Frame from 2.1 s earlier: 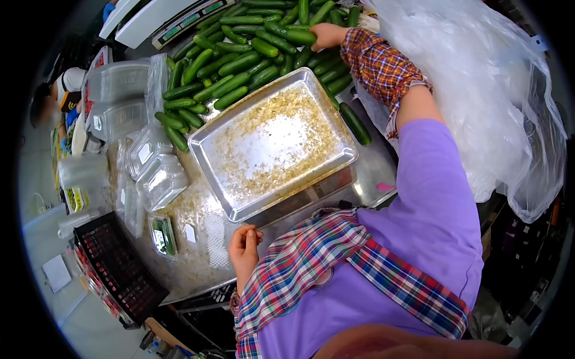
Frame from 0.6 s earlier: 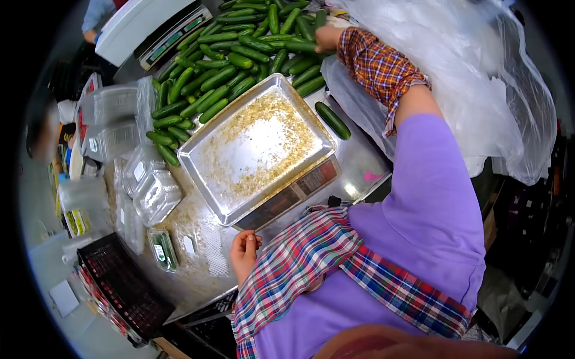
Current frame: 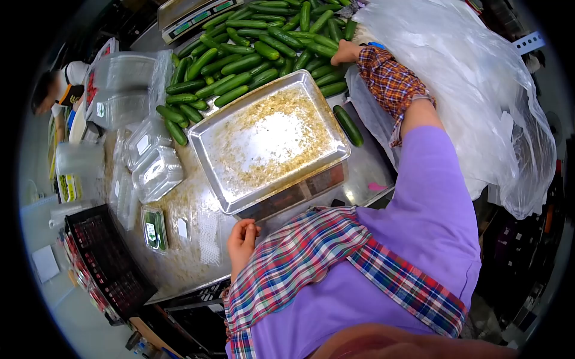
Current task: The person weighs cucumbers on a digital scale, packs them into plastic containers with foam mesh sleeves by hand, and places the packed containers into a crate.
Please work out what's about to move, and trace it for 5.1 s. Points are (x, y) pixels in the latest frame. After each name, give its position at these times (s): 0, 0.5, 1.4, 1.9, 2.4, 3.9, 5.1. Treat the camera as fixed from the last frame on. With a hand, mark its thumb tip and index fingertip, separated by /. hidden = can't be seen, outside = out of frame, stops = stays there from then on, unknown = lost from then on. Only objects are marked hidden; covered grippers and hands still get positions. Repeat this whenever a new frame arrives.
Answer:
thick green cucumber: (325, 41) (225, 127) (249, 152) (246, 142) (240, 142) (256, 137) (257, 123)
slender green cucumber: (321, 49) (236, 139) (259, 157) (259, 157) (248, 160) (258, 153) (258, 153)
left hand: (252, 226)/(254, 222) (256, 241)/(258, 236) (239, 274)/(239, 268) (229, 266)/(226, 261) (239, 257)/(239, 253) (219, 244)/(206, 237) (241, 144)/(241, 132)
right hand: (333, 63)/(342, 49) (261, 128)/(232, 109) (265, 131)/(251, 106) (263, 137)/(245, 118) (260, 165)/(235, 138) (331, 44)/(334, 46) (292, 155)/(284, 139)

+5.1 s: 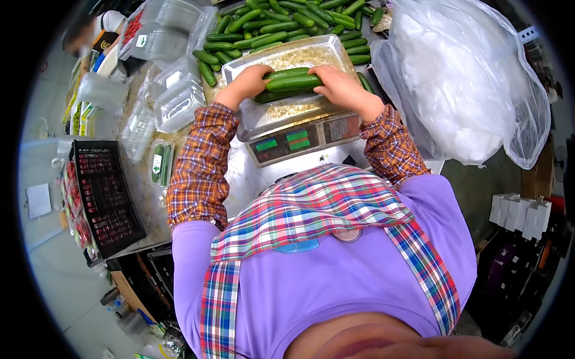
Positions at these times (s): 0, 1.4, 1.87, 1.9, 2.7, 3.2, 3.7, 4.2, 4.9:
thick green cucumber: (286, 74) (172, 121) (201, 112) (203, 110) (257, 91) (287, 106) (282, 66) stops
slender green cucumber: (280, 94) (281, 89) (276, 89) (277, 89) (289, 86) (311, 56) (292, 134) (304, 111) (299, 82)
short green cucumber: (294, 83) (288, 105) (282, 104) (282, 103) (287, 54) stops
left hand: (270, 81)/(272, 72) (172, 148)/(179, 140) (197, 136)/(202, 129) (200, 134)/(204, 128) (248, 113)/(239, 99) (274, 120)/(271, 101) (289, 141)/(289, 124) (232, 165)/(235, 176) (236, 203)/(241, 216)
right hand: (317, 90)/(312, 73) (298, 82)/(294, 79) (295, 106)/(291, 93) (296, 107)/(291, 94) (298, 90)/(297, 78) (327, 71)/(320, 66) (305, 137)/(298, 136) (323, 116)/(319, 104) (316, 90)/(314, 75)

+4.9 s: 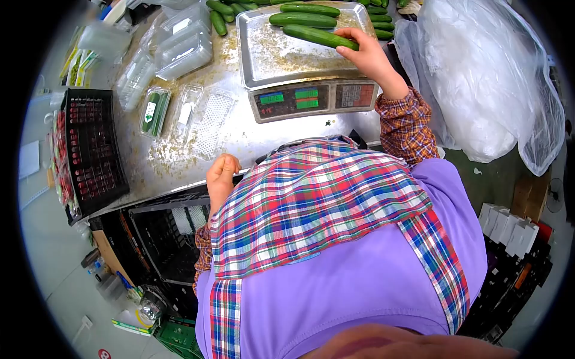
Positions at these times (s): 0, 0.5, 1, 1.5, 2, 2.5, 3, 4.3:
thick green cucumber: (303, 20) (303, 20) (303, 20) (303, 20) (292, 20) (285, 25) (334, 7) (296, 42)
slender green cucumber: (320, 37) (376, 93) (417, 72) (383, 7) (372, 11) stops
short green cucumber: (310, 9) (310, 9) (310, 9) (310, 9) (295, 8) (288, 13) (317, 13) (292, 31)
clear labeled clamshell container: (199, 117) (199, 117) (199, 117) (199, 117) (199, 117) (196, 113) (169, 89) (296, 28)
white foam mesh sleeve: (213, 122) (213, 122) (213, 122) (213, 122) (213, 122) (203, 111) (161, 88) (301, 43)
left hand: (230, 155)/(235, 171) (240, 164)/(241, 175) (255, 182)/(258, 179) (239, 167)/(244, 172) (215, 141)/(204, 131) (221, 140)/(215, 136) (173, 119)/(173, 117) (257, 32)/(249, 27)
right hand: (337, 48)/(338, 33) (394, 102)/(389, 86) (432, 82)/(417, 81) (380, 12)/(387, 11) (296, 29)/(303, 1) (294, 32)/(294, 8) (328, 2)/(305, 6) (337, 23)/(341, 8)

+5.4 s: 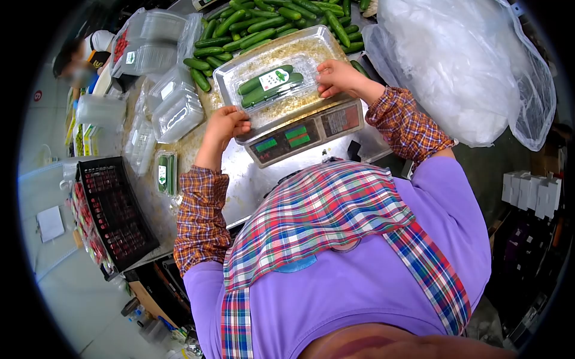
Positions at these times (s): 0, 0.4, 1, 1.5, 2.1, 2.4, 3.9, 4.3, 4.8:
thick green cucumber: (272, 89) (272, 89) (237, 170) (218, 266) hidden hidden hidden hidden hidden
clear labeled clamshell container: (277, 86) (276, 86) (240, 147) (210, 267) (242, 248) (248, 242) hidden hidden hidden
white foam mesh sleeve: (281, 95) (281, 95) (234, 149) (204, 274) (239, 250) (245, 244) hidden hidden hidden
left hand: (242, 112)/(242, 111) (242, 111)/(242, 111) (186, 169)/(203, 156) (211, 287)/(209, 280) (241, 261)/(240, 261) (245, 258)/(247, 263) (170, 153)/(168, 152) (178, 130)/(174, 117) (171, 125)/(171, 125)
right hand: (315, 78)/(317, 72) (315, 81)/(315, 74) (273, 104)/(271, 104) (229, 193)/(223, 192) (268, 176)/(262, 173) (278, 172)/(273, 170) (354, 108)/(348, 103) unknown

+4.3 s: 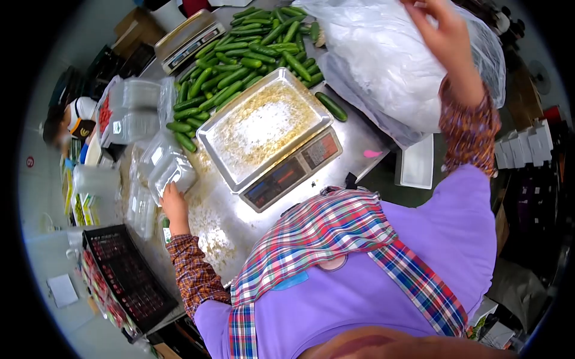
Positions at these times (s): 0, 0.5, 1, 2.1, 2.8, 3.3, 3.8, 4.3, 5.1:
clear labeled clamshell container: (141, 208) (141, 208) (141, 208) (141, 208) (135, 208) (132, 232) (216, 230) (219, 238) (172, 287)
clear labeled clamshell container: hidden hidden hidden hidden (132, 213) (126, 241) (212, 243) (220, 248) (127, 197)
white foam mesh sleeve: hidden hidden outside (383, 51) (364, 58) (332, 82) (260, 171) hidden hidden
left hand: (179, 194)/(173, 183) (172, 191)/(172, 190) (165, 181)/(163, 183) (173, 187)/(168, 184) (149, 218)/(146, 221) (152, 240)/(152, 247) (239, 241)/(236, 243) (213, 251)/(218, 251) (198, 285)/(195, 285)
right hand: (412, 9)/outside (397, 26)/(396, 17) (417, 3)/outside (372, 53)/(375, 43) (355, 63)/(356, 52) (327, 83)/(326, 74) (257, 178)/(255, 172) (254, 231)/(248, 231) (152, 181)/(146, 180)

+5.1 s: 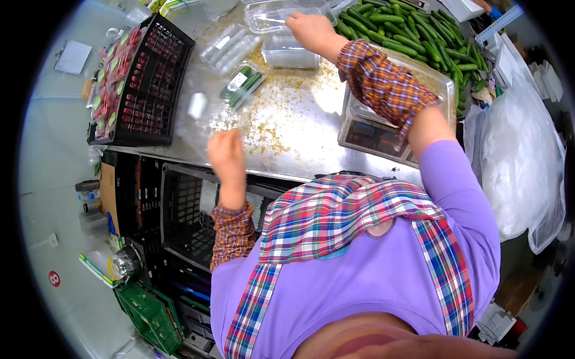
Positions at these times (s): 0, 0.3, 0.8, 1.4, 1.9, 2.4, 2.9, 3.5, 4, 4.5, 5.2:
clear labeled clamshell container: (207, 115) (279, 126) (279, 129) (279, 129) (279, 129) (279, 129) (279, 129) (279, 129) (279, 129) (279, 129) (284, 130)
clear labeled clamshell container: (280, 14) (286, 33) stops
white foam mesh sleeve: hidden (288, 63) (308, 131) (312, 134) (307, 142) (319, 150) (315, 170) (313, 188) (281, 143) (289, 140) (294, 139)
left hand: (239, 134)/(236, 131) (308, 146)/(305, 136) (299, 130)/(296, 126) (299, 137)/(296, 134) (297, 135)/(291, 126) (310, 145)/(309, 140) (314, 168)/(312, 164) (314, 192)/(307, 193) (236, 140)/(251, 135) (263, 158)/(260, 150) (282, 161)/(277, 159)
right hand: (297, 30)/(292, 25) (286, 53)/(279, 49) (311, 134)/(313, 129) (319, 130)/(318, 142) (314, 149)/(316, 154) (319, 149)/(324, 148) (310, 163)/(292, 143) (314, 190)/(317, 188) (315, 112)/(305, 118) (304, 109)/(309, 97) (309, 125)/(308, 125)

